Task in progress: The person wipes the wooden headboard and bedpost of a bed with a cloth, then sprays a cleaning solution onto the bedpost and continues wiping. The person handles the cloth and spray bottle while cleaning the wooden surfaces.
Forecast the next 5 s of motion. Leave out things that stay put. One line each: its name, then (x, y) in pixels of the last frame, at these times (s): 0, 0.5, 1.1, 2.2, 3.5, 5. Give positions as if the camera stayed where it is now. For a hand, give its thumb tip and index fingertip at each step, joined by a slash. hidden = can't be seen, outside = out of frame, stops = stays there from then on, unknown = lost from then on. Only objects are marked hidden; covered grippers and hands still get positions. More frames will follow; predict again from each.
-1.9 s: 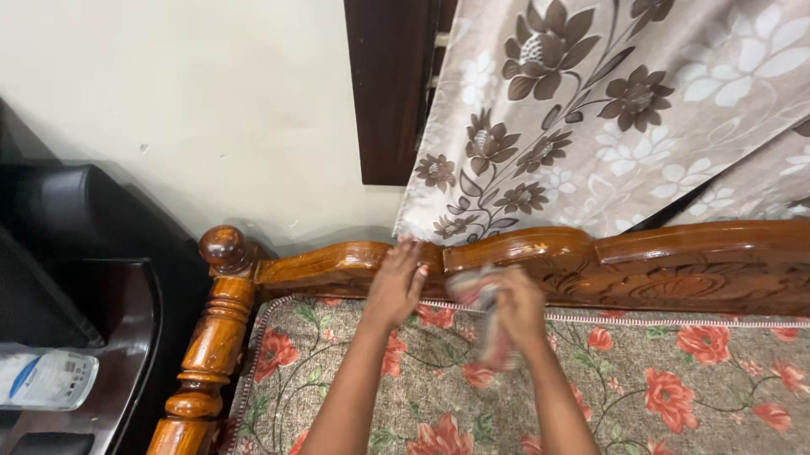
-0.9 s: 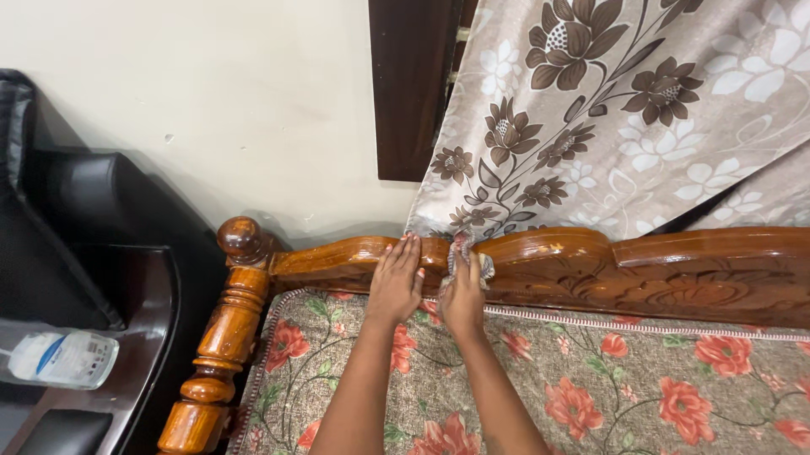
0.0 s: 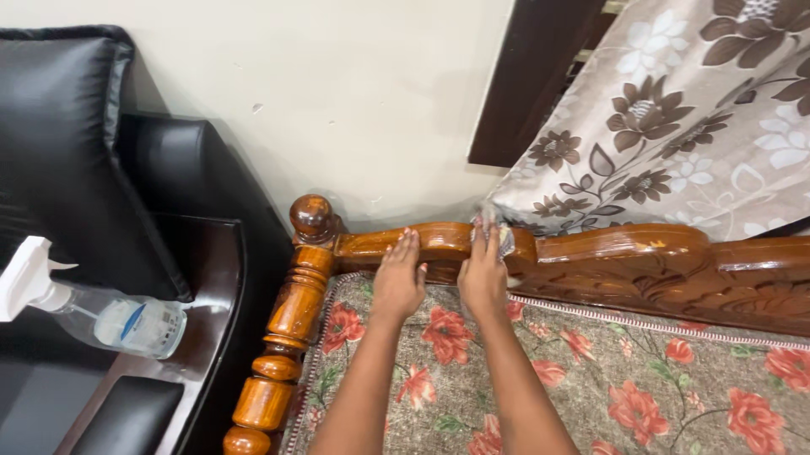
red and cream checked cloth: (494, 236) (491, 320) (425, 242) (388, 249) (392, 243) (334, 209)
left hand: (423, 263)/(414, 231) (423, 271)/(419, 237) (393, 282)/(401, 260) (333, 269)/(330, 241) (334, 268)/(334, 243) (315, 230)/(307, 206)
right hand: (477, 263)/(484, 225) (498, 302)/(499, 281) (413, 265)/(404, 249) (362, 265)/(355, 249) (386, 262)/(363, 237) (332, 231)/(340, 204)

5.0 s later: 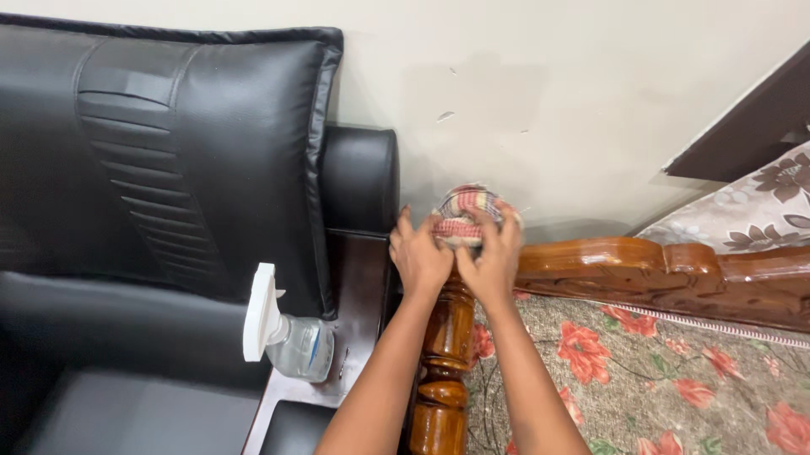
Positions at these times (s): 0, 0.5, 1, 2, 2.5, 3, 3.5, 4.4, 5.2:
red and cream checked cloth: (466, 215) (459, 213) (457, 233) (437, 275) (430, 279) (440, 268) (483, 260) (447, 257) (457, 280)
left hand: (441, 238)/(432, 210) (465, 219)/(443, 197) (450, 294)/(440, 256) (427, 293)/(408, 270) (421, 292)/(400, 273) (427, 294)/(404, 271) (443, 285)/(430, 263) (421, 272)/(398, 259) (431, 276)/(417, 259)
right hand: (465, 240)/(475, 209) (458, 216)/(459, 203) (467, 265)/(471, 247) (439, 302)/(436, 289) (421, 291)/(414, 280) (446, 284)/(436, 269) (495, 267)/(495, 255) (423, 276)/(419, 263) (452, 309)/(446, 291)

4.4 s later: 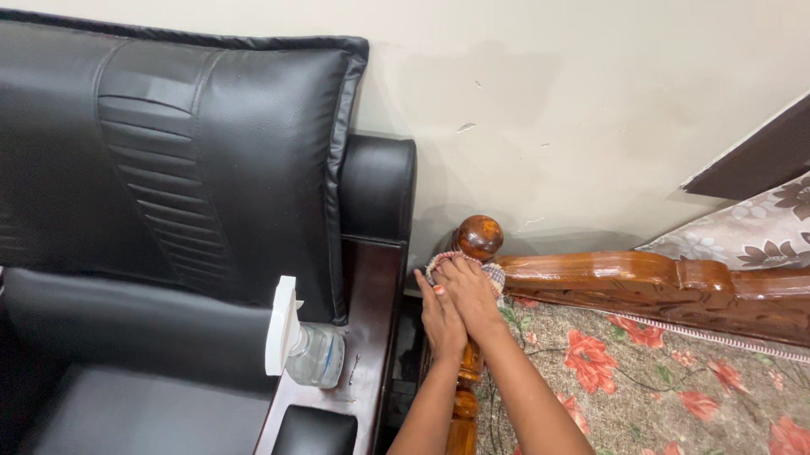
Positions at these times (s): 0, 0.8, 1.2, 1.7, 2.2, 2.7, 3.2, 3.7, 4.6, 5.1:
red and cream checked cloth: (466, 269) (474, 292) (468, 356) (450, 339) (461, 331) (460, 333) (462, 347) (457, 298) (464, 289) (475, 284)
left hand: (440, 284)/(415, 269) (448, 287)/(433, 268) (467, 360)/(455, 331) (420, 342)/(411, 336) (482, 346)/(434, 314) (479, 353)/(444, 338) (476, 360)/(431, 352) (468, 297)/(436, 295) (471, 296)/(455, 299) (469, 296)/(454, 276)
right hand: (441, 287)/(437, 274) (468, 321)/(463, 302) (475, 389)/(457, 369) (494, 374)/(487, 338) (458, 360)/(486, 330) (456, 363)/(490, 326) (460, 369)/(493, 352) (462, 306)/(492, 282) (463, 299)/(490, 281) (468, 298)/(492, 280)

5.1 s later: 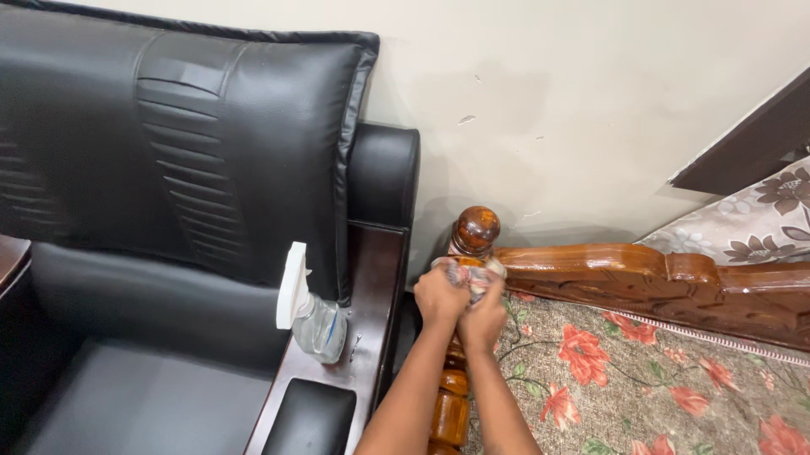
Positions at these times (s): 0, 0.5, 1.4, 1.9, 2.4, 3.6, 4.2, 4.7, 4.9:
red and cream checked cloth: (471, 274) (459, 315) (463, 342) (453, 371) (456, 372) (452, 424) (447, 419) (431, 432) (428, 429)
left hand: (465, 285)/(451, 266) (450, 324)/(432, 330) (457, 357)/(435, 333) (463, 406)/(430, 391) (460, 395)/(423, 371) (454, 424)/(409, 402) (433, 425)/(414, 409) outside/(386, 435) outside/(383, 438)
right hand: (465, 287)/(487, 271) (445, 329)/(492, 309) (464, 355)/(484, 340) (453, 389)/(481, 385) (456, 392)/(480, 391) (433, 447)/(492, 419) (435, 443)/(483, 430) outside/(468, 440) (420, 434)/(456, 409)

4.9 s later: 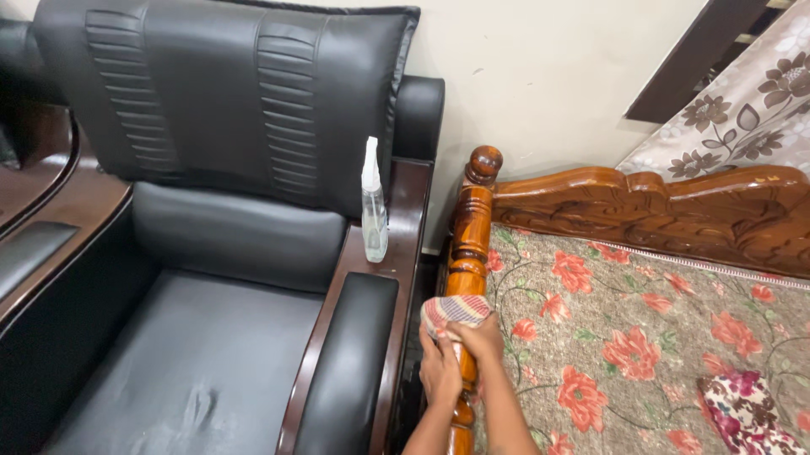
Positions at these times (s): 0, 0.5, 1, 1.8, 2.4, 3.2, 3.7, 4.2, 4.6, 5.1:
red and cream checked cloth: (456, 313) (460, 332) (461, 336) (465, 348) (450, 381) (463, 374) (456, 407) (450, 397) (450, 411) (447, 436)
left hand: (443, 331)/(421, 322) (454, 322)/(420, 301) (465, 349)/(434, 338) (473, 378)/(427, 360) (453, 418)/(401, 387) (463, 409)/(419, 380) (450, 431)/(417, 409) (469, 451)/(420, 418) outside/(423, 419) outside
right hand: (449, 319)/(474, 309) (451, 355)/(479, 342) (456, 362)/(471, 355) (468, 374)/(497, 363) (464, 415)/(491, 394) (457, 402)/(492, 401) (449, 436)/(487, 418) (448, 430)/(482, 396) (457, 446)/(493, 420) outside/(485, 439)

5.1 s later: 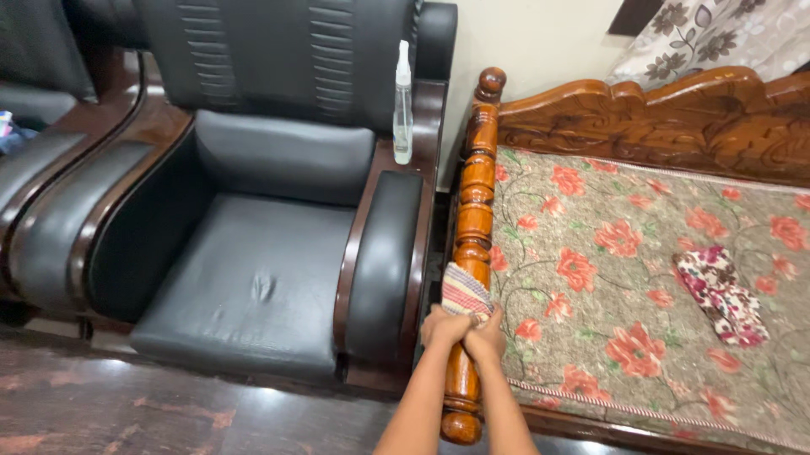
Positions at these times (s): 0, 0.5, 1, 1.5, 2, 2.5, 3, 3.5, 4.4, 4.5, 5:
red and cream checked cloth: (466, 294) (472, 291) (464, 335) (459, 319) (522, 321) (496, 319) (471, 276) (471, 275) (468, 242) stops
left hand: (476, 320)/(439, 312) (470, 313)/(448, 294) (479, 367)/(435, 358) (480, 349)/(448, 346) (490, 323)/(502, 322) (441, 312)/(442, 302) (459, 287)/(449, 275) (458, 290)/(451, 282) (480, 262)/(457, 249) (476, 262)/(453, 250) (465, 259)/(456, 253)
right hand: (466, 315)/(496, 300) (478, 316)/(496, 307) (468, 359)/(492, 349) (469, 347)/(485, 347) (518, 326)/(533, 309) (503, 325)/(499, 313) (464, 300)/(465, 287) (471, 299)/(470, 284) (464, 266)/(467, 246) (474, 258)/(477, 243) (466, 260)/(464, 252)

